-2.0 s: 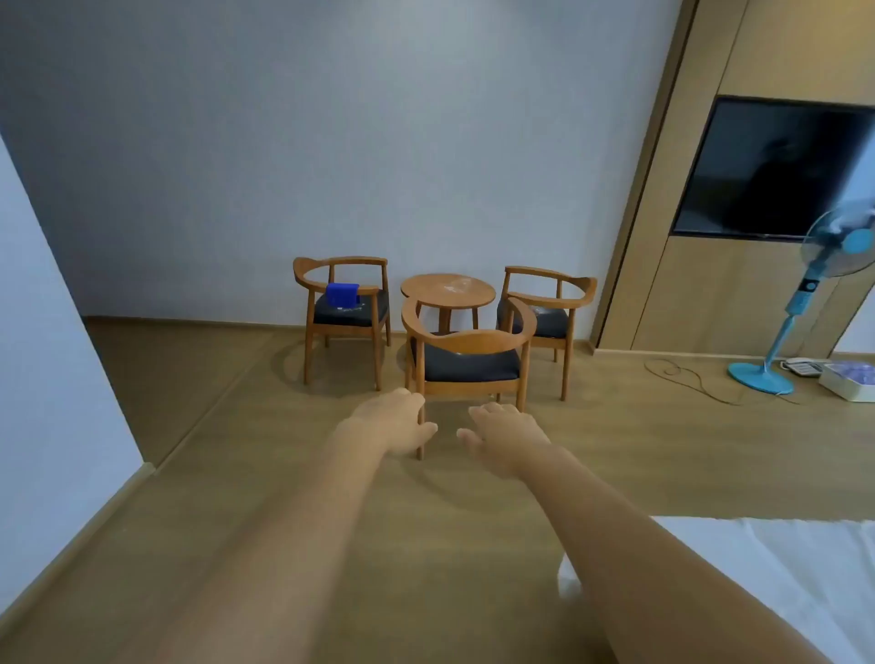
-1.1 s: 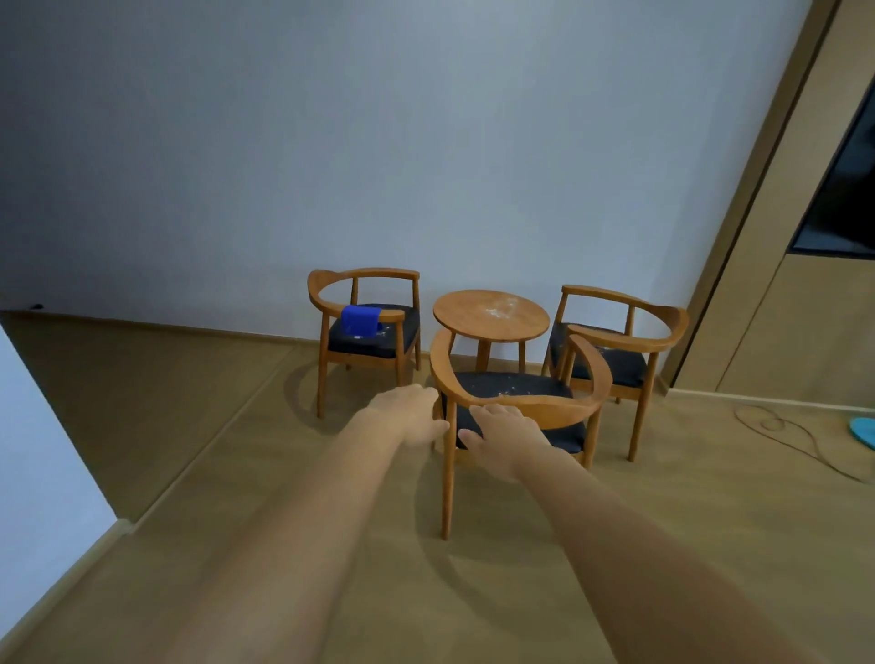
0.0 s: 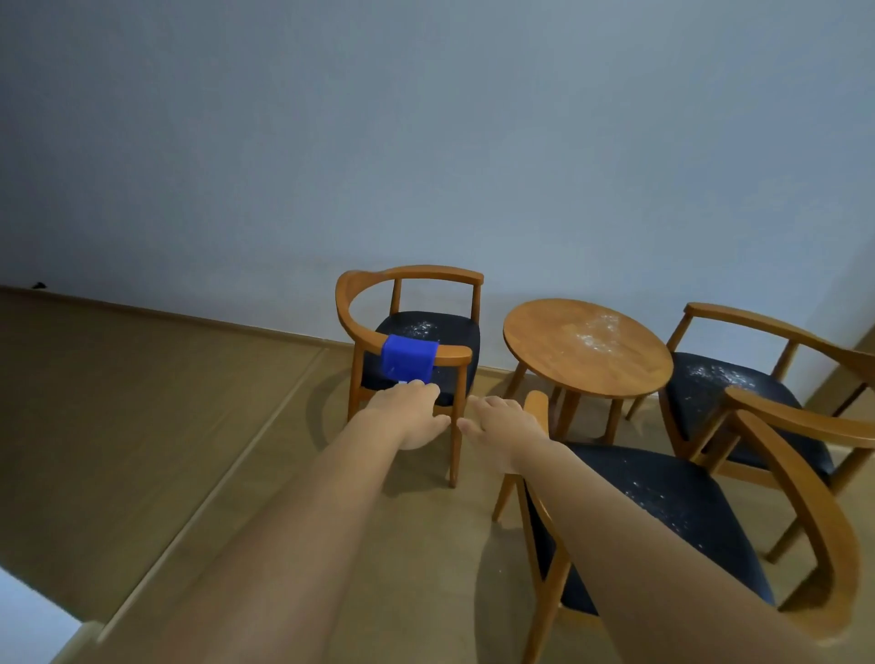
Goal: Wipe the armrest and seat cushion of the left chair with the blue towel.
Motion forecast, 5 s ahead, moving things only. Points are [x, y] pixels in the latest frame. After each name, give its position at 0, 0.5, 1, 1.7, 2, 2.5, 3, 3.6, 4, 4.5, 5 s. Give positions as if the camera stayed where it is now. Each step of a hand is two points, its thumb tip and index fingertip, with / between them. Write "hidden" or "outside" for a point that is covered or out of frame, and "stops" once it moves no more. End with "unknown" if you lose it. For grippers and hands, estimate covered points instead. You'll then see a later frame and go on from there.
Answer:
blue towel: [409, 359] [409, 359] [409, 359] [415, 355] [448, 361] [450, 361] [386, 350] [345, 307] [343, 298] [351, 278] [394, 276]
left hand: [451, 413]/[440, 391] [428, 335]/[420, 332] [399, 324]/[394, 321] [405, 339]/[400, 343] [436, 342]/[430, 351] [434, 347]/[429, 350] [371, 334]/[376, 331] [331, 317]/[329, 304] [336, 304]/[335, 300] [351, 280]/[337, 269] [373, 276]/[366, 270]
right hand: [456, 416]/[466, 392] [441, 336]/[448, 332] [412, 328]/[420, 323] [407, 343]/[410, 344] [439, 346]/[442, 348] [434, 345]/[443, 348] [367, 342]/[385, 334] [333, 308]/[346, 289] [331, 293]/[335, 282] [341, 268]/[343, 273] [374, 268]/[378, 277]

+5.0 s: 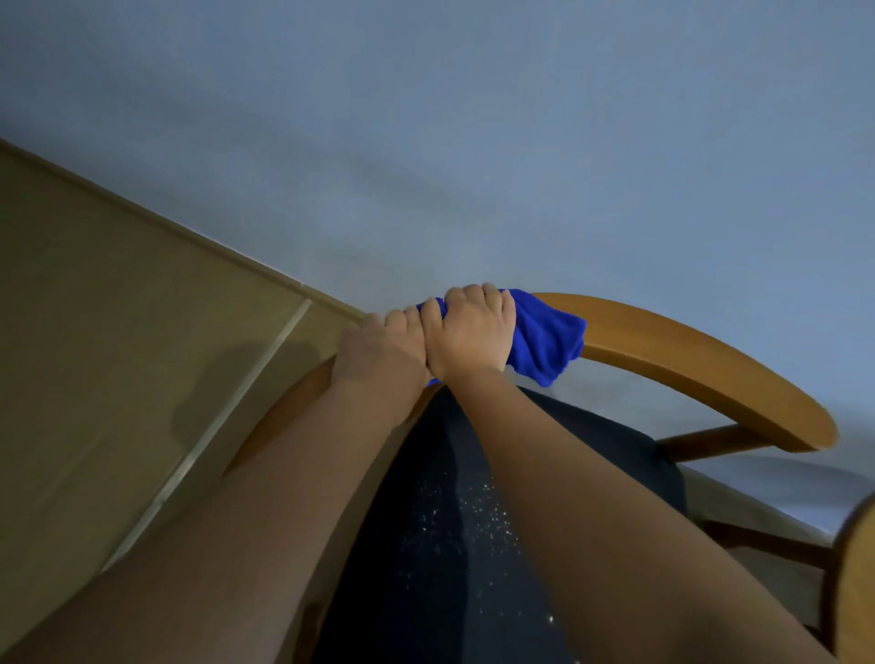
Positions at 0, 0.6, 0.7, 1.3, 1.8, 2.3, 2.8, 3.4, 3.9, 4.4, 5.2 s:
blue towel: [503, 333] [630, 344] [671, 353] [760, 383] [647, 348] [500, 350] [352, 397] [213, 654] outside outside outside
left hand: [425, 354]/[401, 308] [598, 344]/[588, 281] [642, 358]/[632, 295] [774, 411]/[780, 360] [581, 344]/[583, 293] [424, 370]/[431, 303] [317, 464]/[322, 389] outside outside outside outside
right hand: [436, 298]/[445, 322] [615, 308]/[618, 301] [660, 322]/[664, 314] [796, 395]/[800, 391] [595, 315]/[635, 290] [439, 321]/[492, 287] [367, 355]/[418, 367] [166, 623]/[307, 515] outside outside outside

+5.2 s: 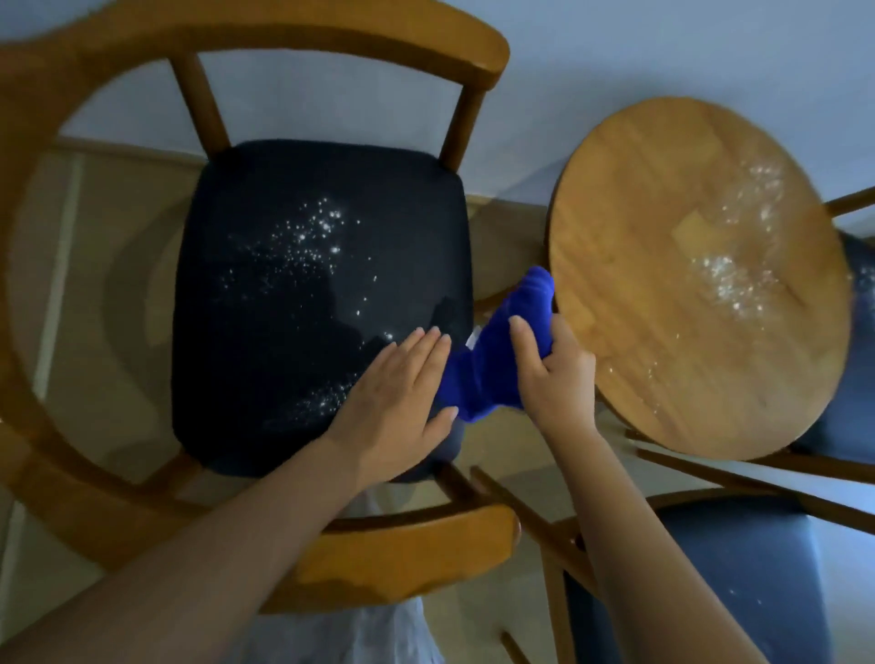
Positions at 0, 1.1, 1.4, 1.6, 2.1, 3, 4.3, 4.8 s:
blue towel: [498, 356] [482, 80] [478, 88] [473, 93] [477, 94] [444, 131] [206, 105] [206, 73]
left hand: [460, 399]/[447, 325] [439, 88]/[452, 60] [438, 76]/[450, 54] [437, 94]/[446, 75] [442, 77]/[449, 84] [390, 122]/[402, 128] [181, 100]/[192, 99] [159, 73]/[180, 65]
right hand: [512, 320]/[518, 342] [454, 96]/[495, 63] [453, 101]/[469, 94] [446, 114]/[470, 93] [451, 99]/[469, 86] [428, 146]/[446, 130] [190, 120]/[203, 113] unknown

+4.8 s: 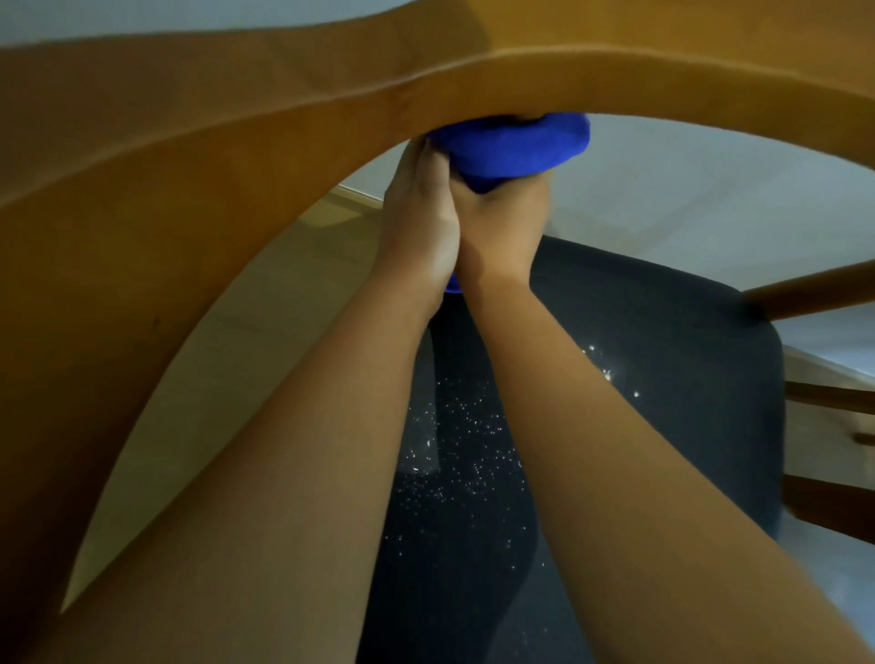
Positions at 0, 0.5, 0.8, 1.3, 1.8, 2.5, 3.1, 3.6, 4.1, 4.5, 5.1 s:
blue towel: [499, 153] [478, 220] [460, 471] outside outside outside outside outside outside outside outside
left hand: [430, 143]/[457, 133] [435, 250]/[457, 266] [411, 543]/[405, 488] outside outside outside outside outside outside outside outside

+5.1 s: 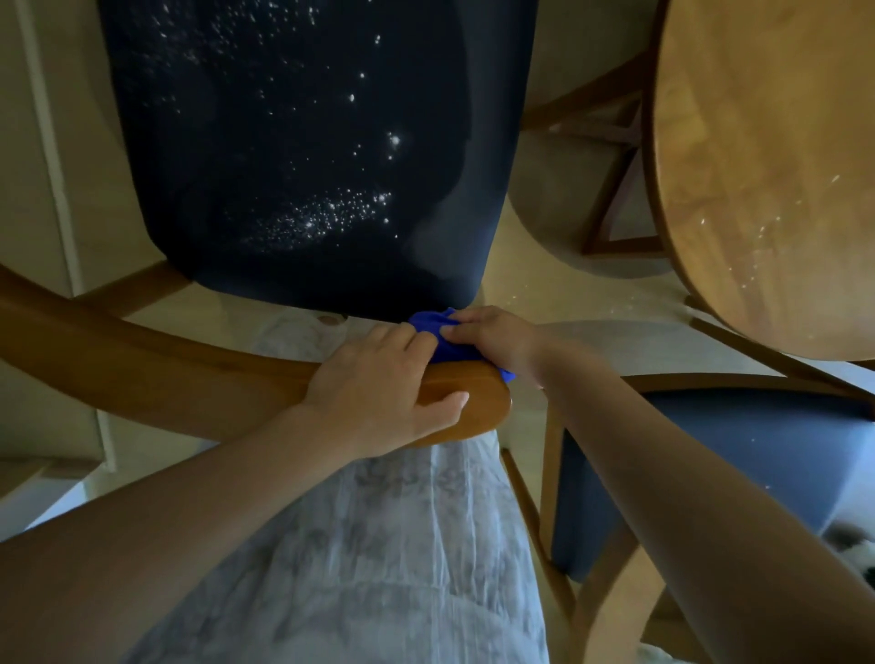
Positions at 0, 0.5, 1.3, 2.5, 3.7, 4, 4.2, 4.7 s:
blue towel: [448, 340] [484, 218] outside outside outside outside outside outside
left hand: [470, 383]/[439, 344] [440, 250]/[429, 214] outside outside outside outside outside outside
right hand: [440, 324]/[429, 331] [501, 184]/[488, 206] outside outside outside outside outside outside

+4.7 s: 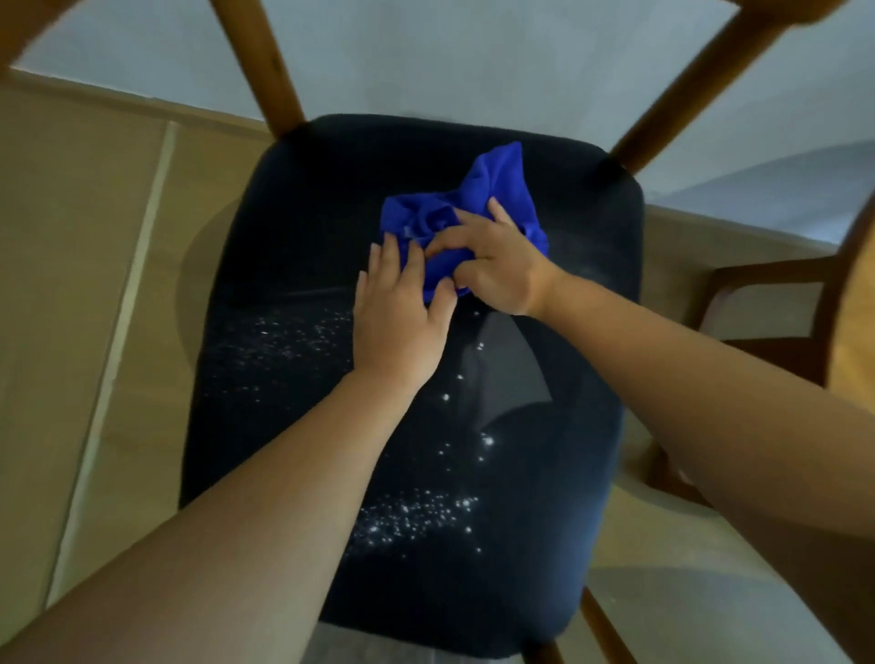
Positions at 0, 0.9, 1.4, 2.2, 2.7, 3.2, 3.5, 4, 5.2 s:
blue towel: [462, 224] [533, 319] [302, 268] [514, 308] [625, 406] [352, 337] [264, 355] [331, 385] [541, 501]
left hand: [443, 274]/[412, 231] [467, 275]/[490, 248] [240, 315]/[244, 311] [482, 371]/[456, 320] [572, 403]/[594, 356] [270, 321]/[294, 278] [206, 414]/[208, 392] [323, 469]/[298, 431] [439, 483]/[470, 441]
right hand: [452, 263]/[419, 255] [475, 304]/[497, 260] [262, 308]/[236, 258] [511, 353]/[469, 344] [587, 444]/[571, 392] [305, 358]/[300, 293] [229, 396]/[193, 377] [348, 446]/[305, 435] [471, 495]/[519, 445]

